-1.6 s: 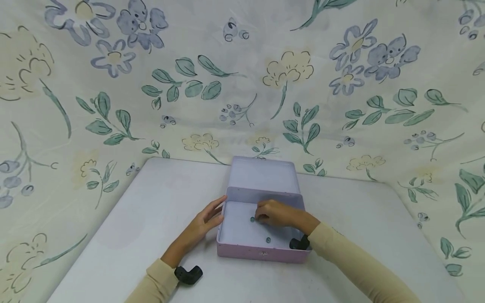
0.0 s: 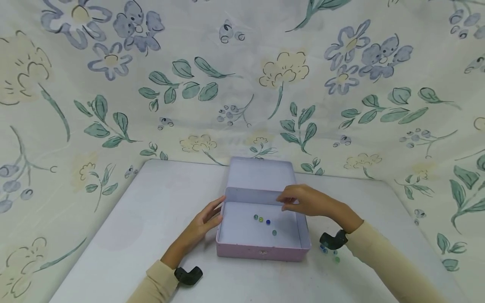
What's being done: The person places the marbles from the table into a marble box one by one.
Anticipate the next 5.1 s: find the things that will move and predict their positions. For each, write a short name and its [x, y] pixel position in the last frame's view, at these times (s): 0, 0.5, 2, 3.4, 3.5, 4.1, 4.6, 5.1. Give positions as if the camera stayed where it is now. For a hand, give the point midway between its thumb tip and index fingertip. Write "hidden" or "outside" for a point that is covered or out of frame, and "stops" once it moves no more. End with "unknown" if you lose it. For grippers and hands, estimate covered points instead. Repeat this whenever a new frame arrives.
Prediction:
blue glass marble: hidden [329, 244] [329, 244] [330, 242] [331, 239] [329, 233] [321, 223] [307, 215]
right hand: [267, 206] [296, 212] [317, 239] [315, 241] [317, 238] [315, 232] [307, 223] [294, 214]

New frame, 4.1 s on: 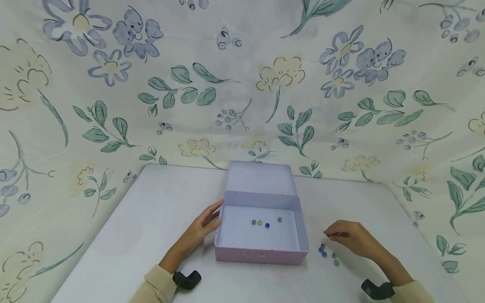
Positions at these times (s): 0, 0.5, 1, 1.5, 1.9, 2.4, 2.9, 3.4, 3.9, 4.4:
blue glass marble: [327, 235] [319, 226] [306, 217] [287, 212] [273, 210] [257, 212] [248, 218] [248, 222] stops
right hand: [314, 235] [306, 225] [292, 217] [275, 214] [260, 212] [245, 213] [237, 217] [235, 221] stops

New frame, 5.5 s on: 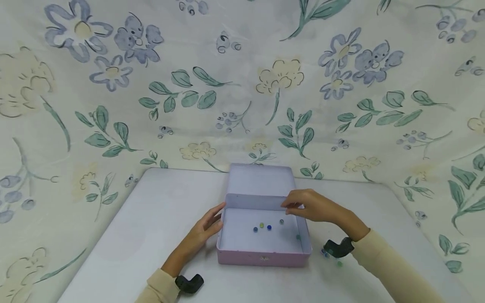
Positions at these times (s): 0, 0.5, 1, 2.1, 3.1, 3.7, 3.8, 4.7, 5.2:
reddish-brown marble: [325, 246] [325, 246] [325, 246] [324, 246] [324, 239] [319, 228] [317, 228] [278, 214] [264, 215]
right hand: [271, 211] [303, 224] [313, 235] [309, 245] [311, 238] [307, 229] [304, 228] [266, 216] [252, 215]

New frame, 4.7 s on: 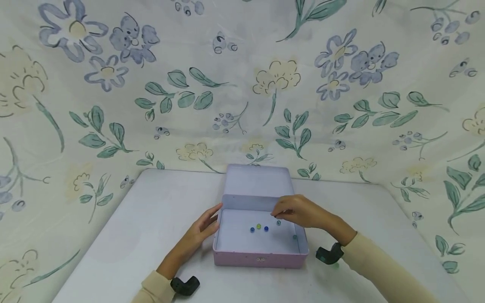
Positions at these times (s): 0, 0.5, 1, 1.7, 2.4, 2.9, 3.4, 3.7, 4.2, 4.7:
reddish-brown marble: [274, 215] [261, 216] [253, 220] [253, 223] [255, 227] stops
right hand: [263, 217] [248, 216] [241, 220] [240, 224] [240, 228] [240, 225] [244, 215] [258, 217] [291, 221] [301, 234]

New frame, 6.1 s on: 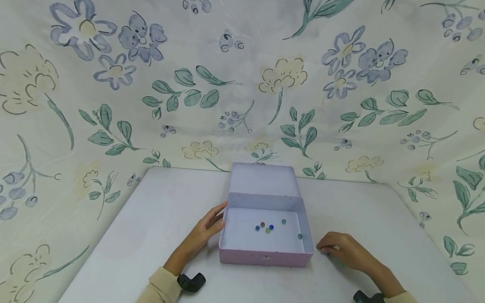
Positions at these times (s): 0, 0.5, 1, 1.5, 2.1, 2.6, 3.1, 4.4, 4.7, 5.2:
blue glass marble: [323, 251] [323, 249] [323, 240] [318, 228] [304, 218] [290, 215] [273, 215] [259, 214] [260, 219] [260, 224]
right hand: [307, 248] [308, 245] [309, 240] [304, 229] [292, 219] [277, 218] [260, 216] [246, 215] [246, 220] [247, 224]

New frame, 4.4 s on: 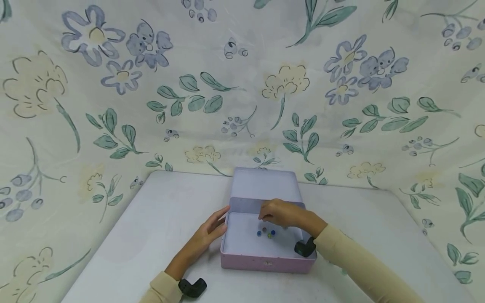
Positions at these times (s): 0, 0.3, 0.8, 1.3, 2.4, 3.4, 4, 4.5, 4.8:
blue glass marble: [261, 219] [262, 223] stops
right hand: [248, 219] [248, 224] [249, 228] [249, 230] [283, 213] [326, 245] [324, 256] stops

